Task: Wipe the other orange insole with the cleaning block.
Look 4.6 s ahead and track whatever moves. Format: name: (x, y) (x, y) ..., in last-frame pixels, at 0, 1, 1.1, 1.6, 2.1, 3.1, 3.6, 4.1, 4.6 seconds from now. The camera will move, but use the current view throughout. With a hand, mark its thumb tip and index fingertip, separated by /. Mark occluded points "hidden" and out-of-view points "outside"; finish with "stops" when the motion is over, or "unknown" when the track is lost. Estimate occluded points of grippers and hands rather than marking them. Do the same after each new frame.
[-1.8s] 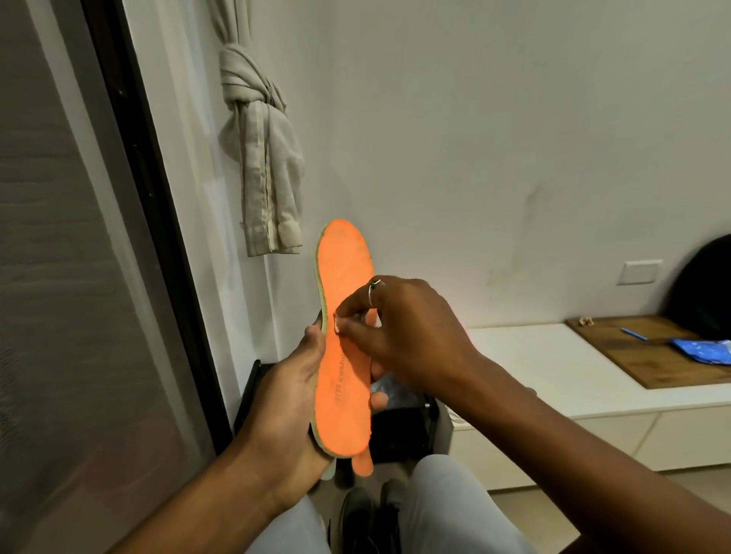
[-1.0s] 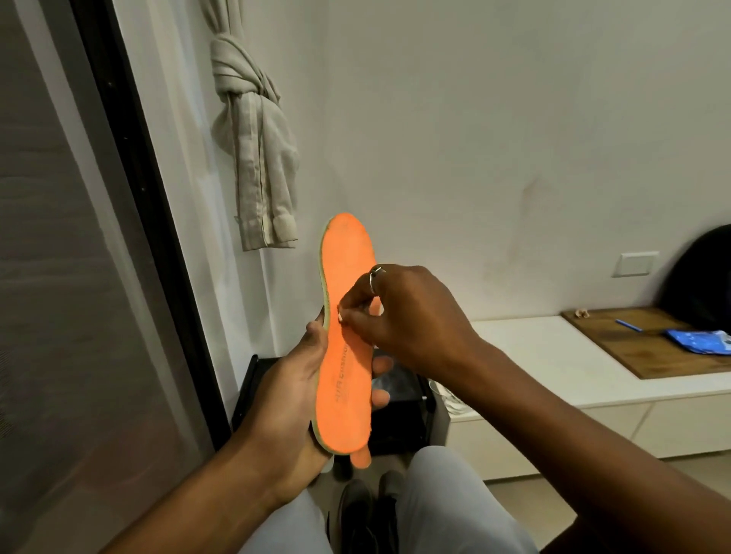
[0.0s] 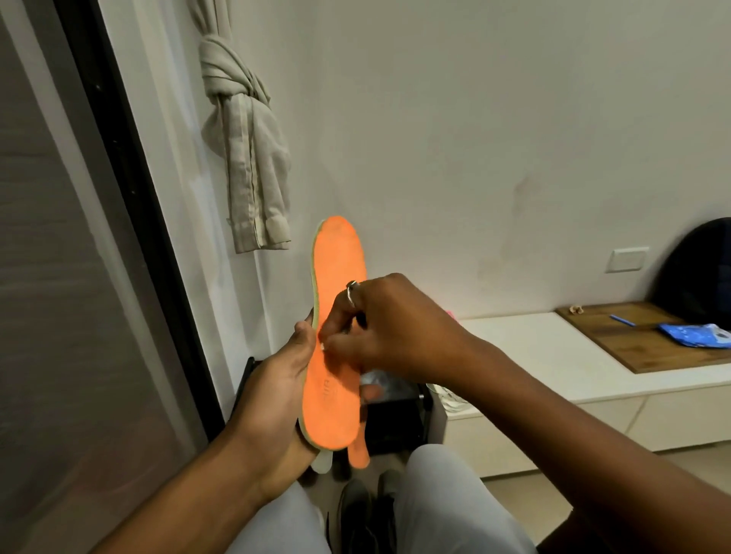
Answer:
orange insole with green edge: (333, 331) (318, 329) (317, 329) (304, 327) (314, 306) (315, 308) (308, 308) (297, 315) (306, 316)
small whitish cleaning block: (322, 346) (310, 380) (305, 382) (314, 375) (313, 328) (295, 332) (286, 343) (288, 367) (298, 342)
left hand: (306, 317)/(363, 308) (298, 323)/(342, 326) (291, 323)/(333, 324) (280, 321)/(315, 316) (280, 301)/(339, 296) (285, 314)/(337, 306) (279, 314)/(328, 307) (280, 316)/(320, 314) (286, 318)/(332, 311)
right hand: (333, 343)/(326, 342) (317, 373)/(314, 367) (311, 375)/(310, 369) (322, 364)/(324, 361) (325, 325)/(326, 330) (304, 334)/(301, 332) (294, 342)/(293, 344) (299, 363)/(298, 367) (309, 341)/(309, 344)

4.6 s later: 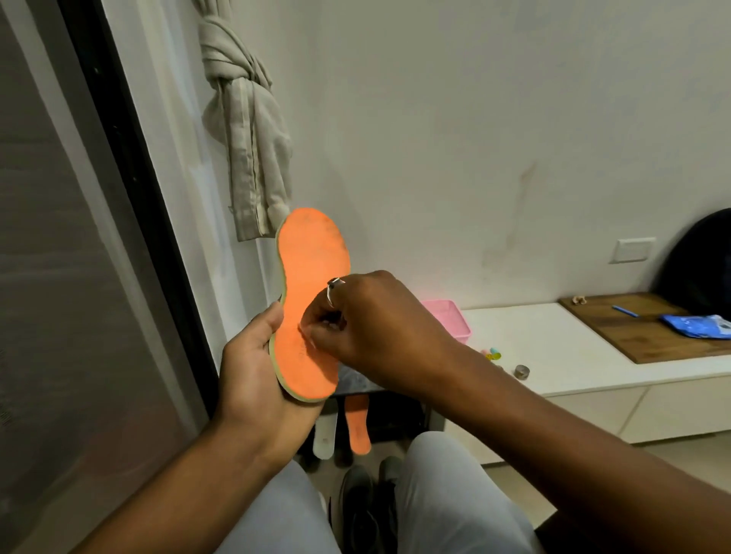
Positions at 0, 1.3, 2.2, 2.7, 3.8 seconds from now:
orange insole with green edge: (308, 302) (339, 328) (326, 378) (316, 390) (325, 386)
small whitish cleaning block: (300, 328) (319, 319) (310, 344) (297, 375) (300, 316)
left hand: (289, 303)/(334, 296) (315, 308)/(360, 313) (270, 289)/(347, 294) (283, 292)/(343, 304) (285, 296)/(352, 305)
right hand: (311, 327)/(312, 330) (338, 317)/(320, 317) (318, 345)/(297, 326) (313, 365)/(298, 361) (317, 318)/(305, 313)

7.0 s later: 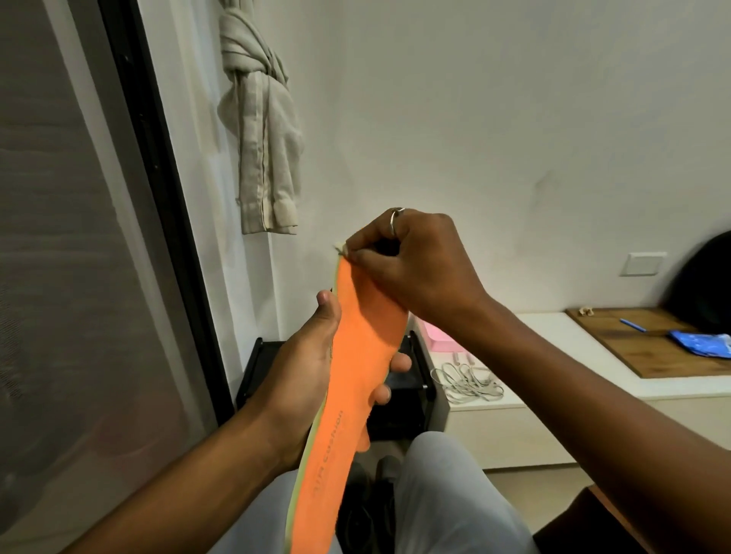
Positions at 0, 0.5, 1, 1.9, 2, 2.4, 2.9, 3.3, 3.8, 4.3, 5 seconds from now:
orange insole with green edge: hidden hidden (342, 378) (336, 370) (332, 373) (331, 370) (333, 367) (335, 370) (332, 386) (328, 390) (333, 394)
small whitish cleaning block: (344, 250) (363, 257) (339, 335) (360, 323) (343, 373) (341, 378) (358, 327) (343, 338) (320, 338) (306, 297) (321, 278)
right hand: (359, 253)/(351, 247) (381, 263)/(368, 259) (357, 337)/(342, 337) (380, 320)/(364, 316) (362, 376)/(348, 365) (365, 382)/(346, 375) (376, 334)/(361, 323) (367, 344)/(349, 333) (344, 345)/(325, 333) (330, 296)/(317, 288) (349, 280)/(333, 274)

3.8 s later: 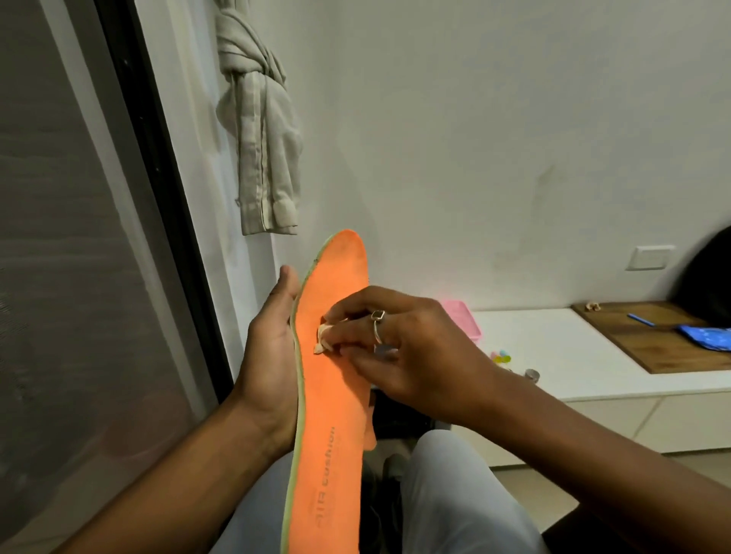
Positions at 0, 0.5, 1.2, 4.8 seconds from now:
small whitish cleaning block: (323, 338) (308, 297) (323, 278) (345, 331)
left hand: (295, 268)/(374, 292) (299, 267)/(377, 283) (308, 268)/(392, 287) unknown
right hand: (347, 344)/(328, 333) (332, 296)/(319, 288) (351, 279)/(335, 274) (361, 320)/(348, 321)

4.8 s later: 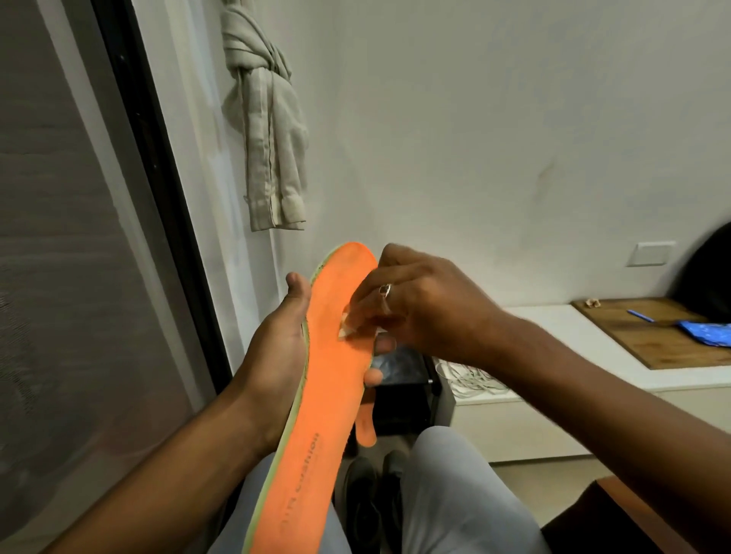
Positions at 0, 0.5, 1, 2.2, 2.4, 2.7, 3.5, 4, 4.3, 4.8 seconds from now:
orange insole with green edge: hidden (341, 396) (337, 392) (324, 387) (333, 388) (332, 392) (330, 387) (334, 387) (337, 393) (342, 397)
small whitish cleaning block: (344, 328) (349, 271) (318, 291) (330, 341) (356, 314) (354, 337) (311, 350) (318, 334) (316, 308) (344, 252)
right hand: (360, 316)/(347, 317) (365, 267)/(357, 262) (334, 298)/(327, 291) (349, 344)/(335, 342) (372, 298)/(360, 301) (370, 319)/(358, 323) (331, 351)/(319, 345) (336, 335)/(329, 330) (335, 315)/(327, 310) (366, 259)/(356, 254)

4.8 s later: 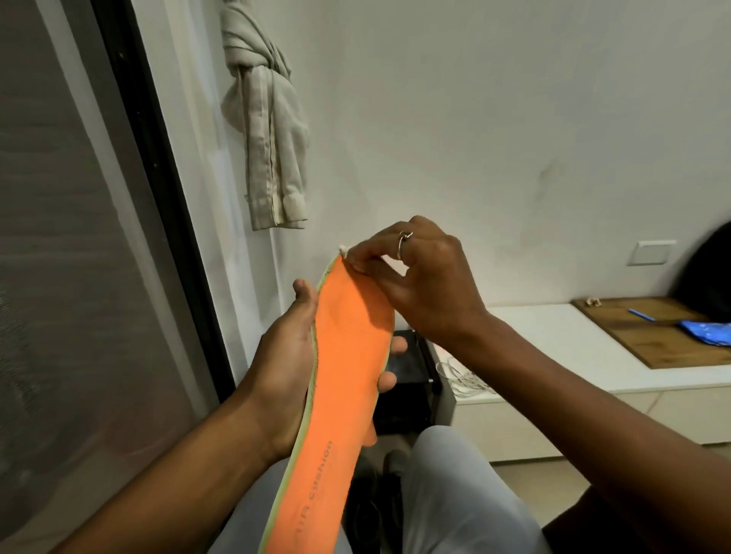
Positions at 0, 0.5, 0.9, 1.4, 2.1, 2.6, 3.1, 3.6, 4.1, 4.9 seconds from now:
orange insole with green edge: (343, 397) (344, 396) (338, 388) (341, 389) (338, 399) (337, 393) (337, 387) (326, 366) (335, 359) (330, 348)
small whitish cleaning block: (344, 251) (335, 270) (312, 333) (326, 320) (347, 378) (358, 341) (351, 325) (324, 311) (324, 269) (351, 303)
left hand: (310, 272)/(392, 302) (308, 272)/(388, 289) (292, 272)/(371, 290) (292, 271)/(370, 286) (319, 276)/(383, 307) (317, 278)/(378, 301) (300, 270)/(367, 290) (306, 271)/(364, 308) (310, 267)/(376, 279) (293, 265)/(365, 285)
right hand: (367, 259)/(357, 253) (354, 276)/(348, 269) (331, 334)/(326, 328) (342, 322)/(340, 318) (363, 362)/(352, 368) (374, 327)/(362, 334) (372, 325)/(353, 322) (343, 315)/(332, 310) (338, 274)/(331, 265) (365, 293)/(353, 294)

